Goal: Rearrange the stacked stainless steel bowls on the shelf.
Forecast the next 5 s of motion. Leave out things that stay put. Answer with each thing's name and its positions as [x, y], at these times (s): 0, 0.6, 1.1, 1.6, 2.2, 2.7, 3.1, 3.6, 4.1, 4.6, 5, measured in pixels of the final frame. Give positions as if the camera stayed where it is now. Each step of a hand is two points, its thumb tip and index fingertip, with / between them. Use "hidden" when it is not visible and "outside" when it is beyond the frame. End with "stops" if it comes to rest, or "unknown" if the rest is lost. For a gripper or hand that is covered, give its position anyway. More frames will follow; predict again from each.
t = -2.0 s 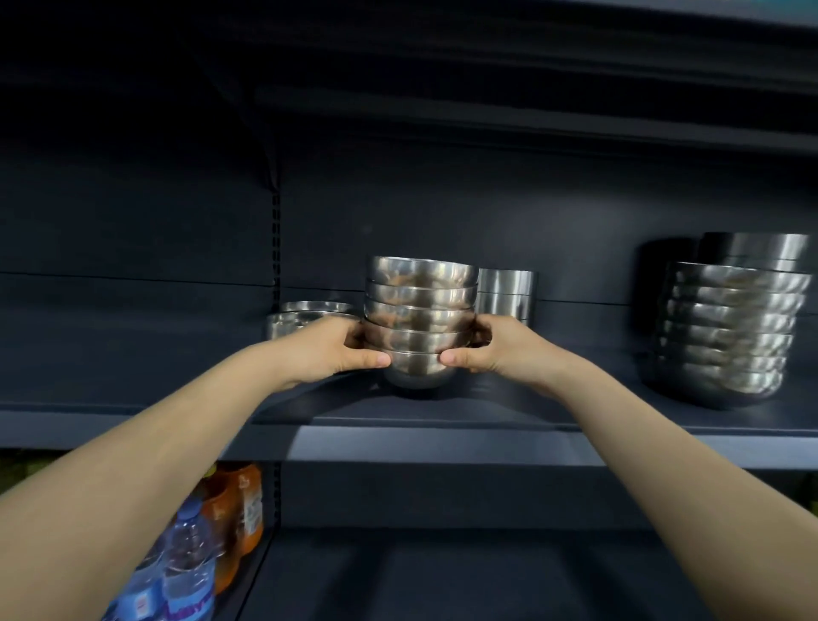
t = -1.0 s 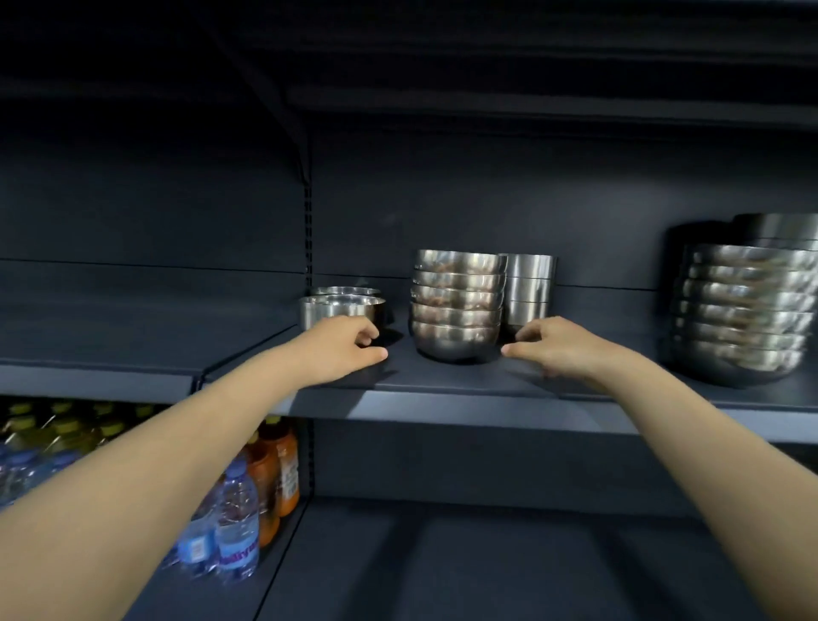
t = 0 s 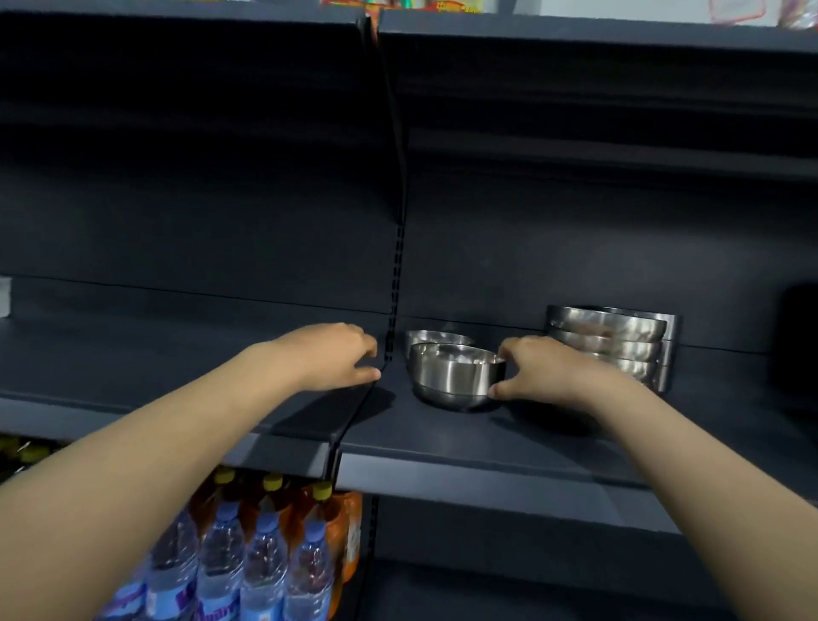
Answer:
straight-sided steel bowl: [456, 375] [451, 373] [430, 371] [433, 301] [437, 328] [428, 328] [402, 308] [499, 322] outside outside [693, 244]
straight-sided steel bowl: [435, 338] [435, 338] [435, 338] [435, 338] [435, 338] [425, 358] [397, 344] [490, 376] outside outside [688, 278]
left hand: [382, 371]/[373, 352] [430, 366]/[410, 365] [408, 365]/[404, 354] [416, 298]/[413, 296] [425, 323]/[425, 318] [416, 332]/[411, 319] [385, 322]/[381, 287] [478, 343]/[457, 301] outside outside/[755, 309] [687, 263]/[647, 258]
right hand: [486, 388]/[500, 361] [459, 384]/[458, 357] [439, 380]/[459, 335] [435, 304]/[464, 291] [440, 329]/[451, 326] [424, 352]/[440, 329] [399, 335]/[431, 310] [508, 368]/[526, 322] outside outside [709, 258]/[713, 259]

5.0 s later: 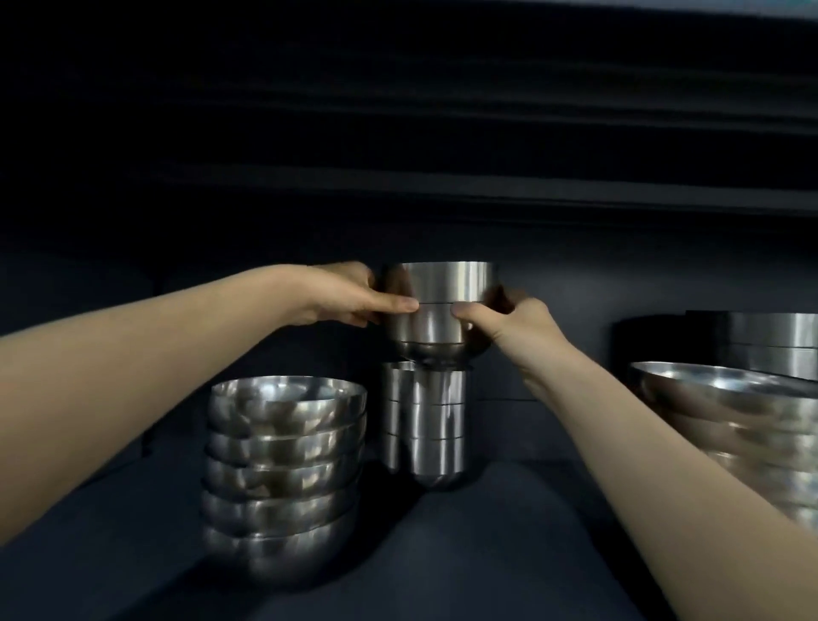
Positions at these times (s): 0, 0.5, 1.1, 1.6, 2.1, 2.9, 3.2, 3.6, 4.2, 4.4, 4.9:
straight-sided steel bowl: [438, 284] [423, 321] stops
straight-sided steel bowl: [438, 328] [421, 354] stops
stack of six rounded steel bowls: [741, 429] [741, 429] [741, 429] [741, 429] [741, 429] [741, 429] [741, 429] [741, 429] [717, 478] [711, 473] [815, 492]
left hand: [420, 310]/[405, 304] [406, 342]/[393, 333] [401, 346]/[395, 347] [381, 307]/[372, 306] [476, 314]/[449, 301] outside outside [743, 562]/[642, 511] [646, 468]/[701, 499] [651, 471]/[697, 502] [780, 500]/[794, 530]
right hand: [450, 301]/[470, 301] [430, 333]/[446, 336] [435, 338]/[450, 340] [442, 323]/[475, 291] [591, 352]/[581, 312] unknown

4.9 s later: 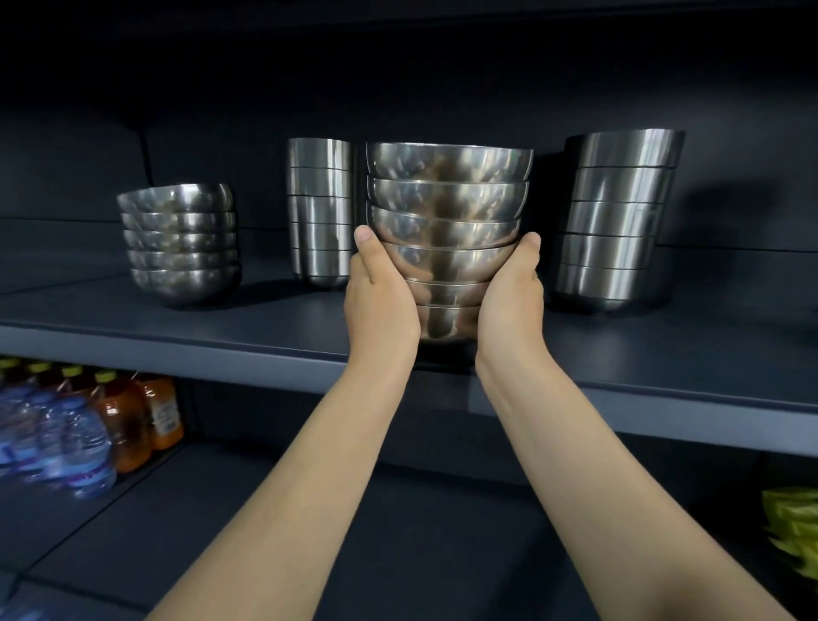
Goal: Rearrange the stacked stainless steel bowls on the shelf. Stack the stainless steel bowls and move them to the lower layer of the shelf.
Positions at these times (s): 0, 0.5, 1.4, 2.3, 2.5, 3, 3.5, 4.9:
stack of six rounded steel bowls: [447, 243] [287, 314] outside [199, 465] [213, 450] [238, 423] [237, 423] outside
left hand: [354, 224]/[414, 262] [93, 315]/[196, 322] outside [156, 468]/[178, 474] [173, 452]/[192, 455] [205, 426]/[219, 431] [199, 425]/[221, 427] outside
right hand: [530, 233]/[484, 249] [405, 305]/[387, 305] outside/[98, 599] [227, 471]/[230, 462] [239, 453]/[245, 446] [261, 422]/[269, 418] [259, 424]/[271, 419] outside

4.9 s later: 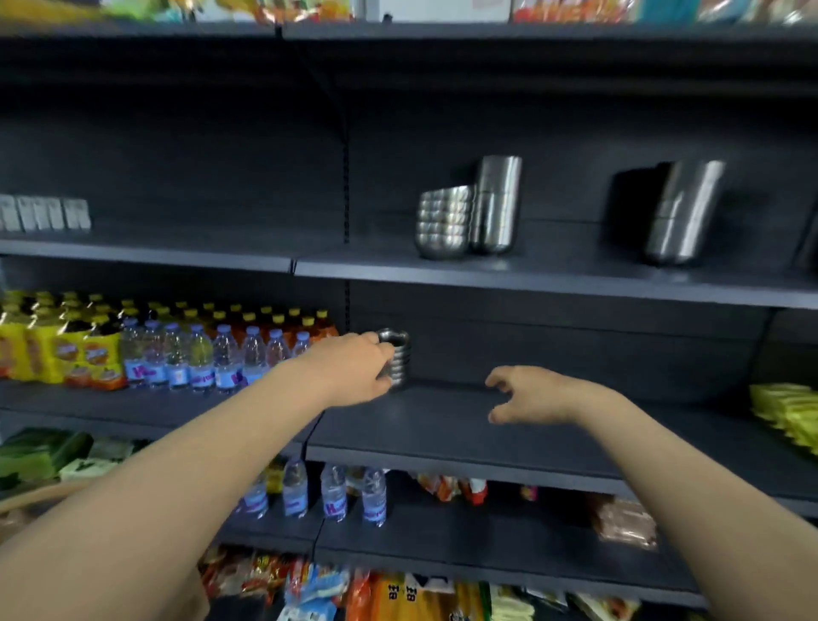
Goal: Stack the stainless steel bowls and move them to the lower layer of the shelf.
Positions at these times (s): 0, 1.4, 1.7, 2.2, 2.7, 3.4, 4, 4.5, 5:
stack of five straight-sided steel bowls: [684, 213] [684, 213] [684, 213] [684, 213] [684, 213] [684, 212] [706, 204] [785, 178] outside
left hand: [395, 373]/[390, 355] [660, 265]/[642, 258] [673, 244]/[659, 240] [680, 245]/[672, 236] [650, 246]/[635, 231] [677, 242]/[648, 222] [691, 240]/[674, 217] [758, 229]/[734, 200] [784, 284]/[730, 235]
right hand: [484, 413]/[482, 378] [736, 270]/[730, 249] [744, 255]/[742, 240] [757, 263]/[751, 245] [709, 253]/[701, 235] [679, 248]/[681, 234] [709, 240]/[700, 229] [774, 230]/[769, 219] outside/[791, 261]

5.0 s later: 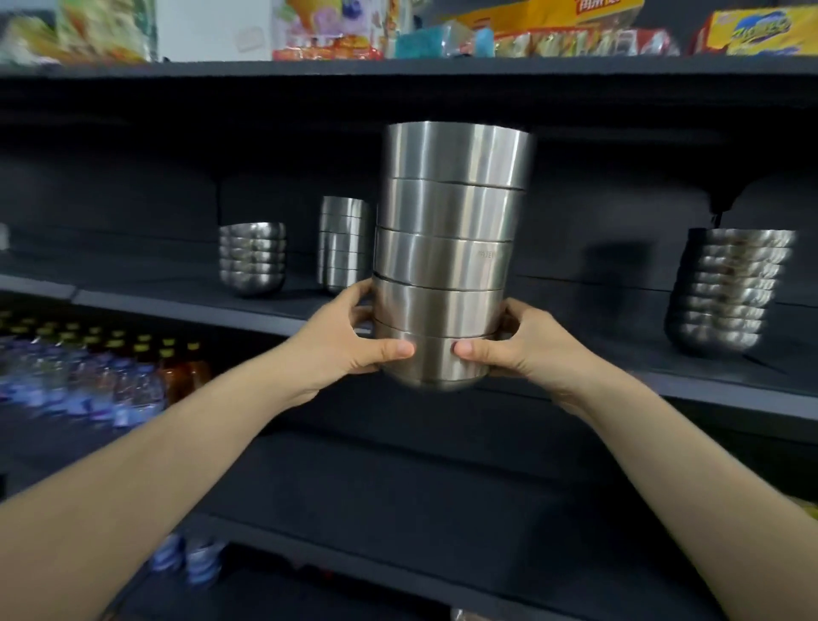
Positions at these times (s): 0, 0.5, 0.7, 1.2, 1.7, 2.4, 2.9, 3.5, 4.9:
stack of five straight-sided steel bowls: [446, 259] [128, 398] [66, 443] [116, 439] [162, 412] [256, 420] [297, 408] [309, 402] [129, 359]
left hand: [410, 349]/[392, 285] [89, 530]/[125, 405] [11, 585]/[62, 450] [77, 537]/[92, 455] [133, 483]/[148, 424] [243, 464]/[248, 424] [285, 442]/[289, 408] [298, 434]/[297, 402] [144, 406]/[166, 386]
right hand: [455, 355]/[462, 321] [124, 540]/[199, 451] [46, 592]/[153, 487] [110, 537]/[178, 466] [151, 487]/[212, 436] [251, 470]/[291, 436] [298, 447]/[318, 424] [309, 438]/[332, 413] [210, 443]/[261, 400]

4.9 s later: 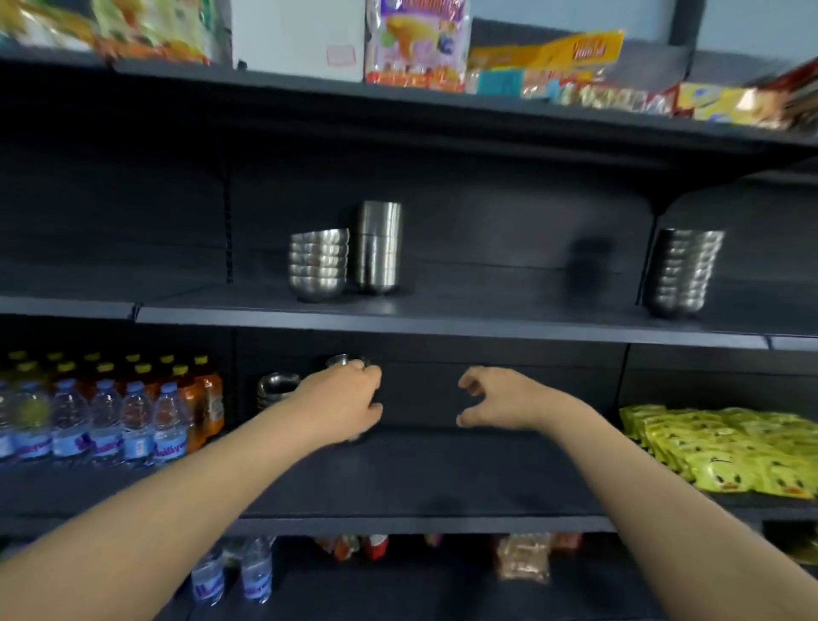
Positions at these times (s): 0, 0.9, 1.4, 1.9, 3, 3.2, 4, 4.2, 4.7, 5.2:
stack of eight rounded steel bowls: [684, 271] [684, 271] [684, 271] [684, 271] [686, 271] [686, 269] [714, 263] [707, 275] [620, 355] [467, 429]
left hand: [384, 398]/[376, 383] [572, 322]/[549, 311] [644, 308]/[622, 302] [663, 298]/[642, 297] [681, 292]/[656, 282] [676, 291]/[655, 281] [700, 297]/[670, 283] [696, 315]/[661, 298] [607, 420]/[571, 370] [472, 513]/[411, 440]
right hand: [455, 417]/[457, 382] [664, 315]/[661, 300] [686, 292]/[687, 289] [720, 300]/[717, 295] [698, 298]/[684, 290] [694, 296]/[683, 289] [734, 301]/[697, 290] [732, 322]/[683, 306] [655, 430]/[585, 380] [484, 518]/[464, 453]

